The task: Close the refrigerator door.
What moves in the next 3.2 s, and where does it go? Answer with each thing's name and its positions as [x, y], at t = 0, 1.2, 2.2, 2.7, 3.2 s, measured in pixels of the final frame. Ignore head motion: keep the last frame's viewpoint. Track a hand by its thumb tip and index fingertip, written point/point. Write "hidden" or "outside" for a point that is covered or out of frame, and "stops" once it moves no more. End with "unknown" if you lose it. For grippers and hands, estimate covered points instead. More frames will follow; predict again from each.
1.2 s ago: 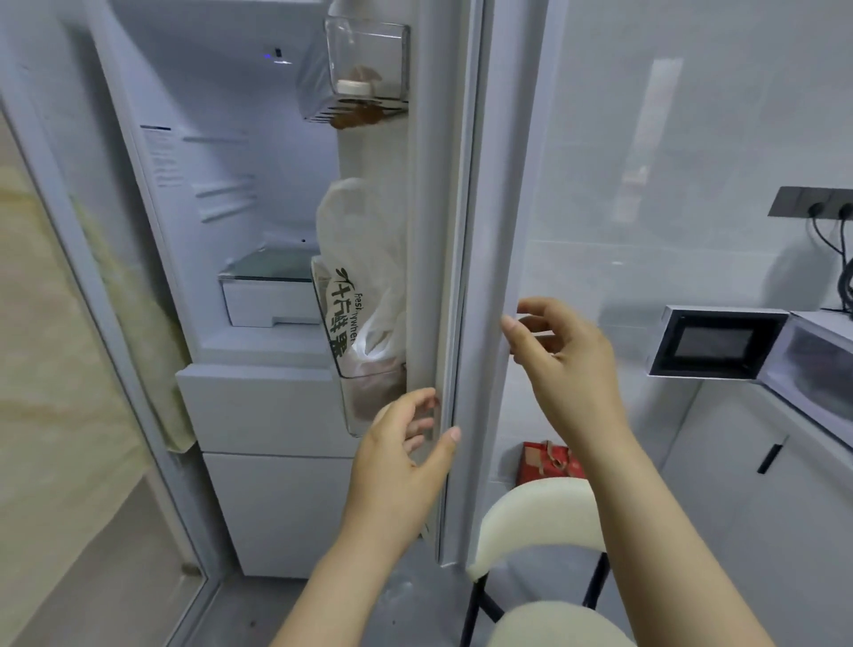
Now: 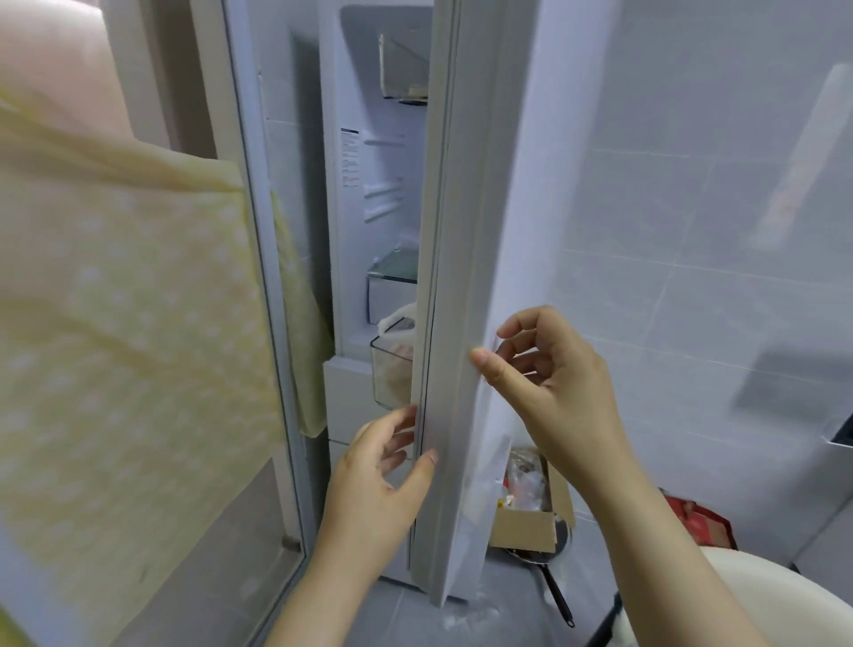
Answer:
white refrigerator door: [500, 280] [388, 216] [403, 200] [412, 204] [416, 203]
left hand: [432, 452]/[424, 406] [298, 313]/[286, 309] [309, 266]/[306, 261] [318, 260]/[317, 255] [321, 258]/[319, 253]
right hand: [474, 351]/[499, 345] [334, 284]/[378, 221] [342, 275]/[376, 227] [353, 272]/[379, 225] [356, 272]/[382, 226]

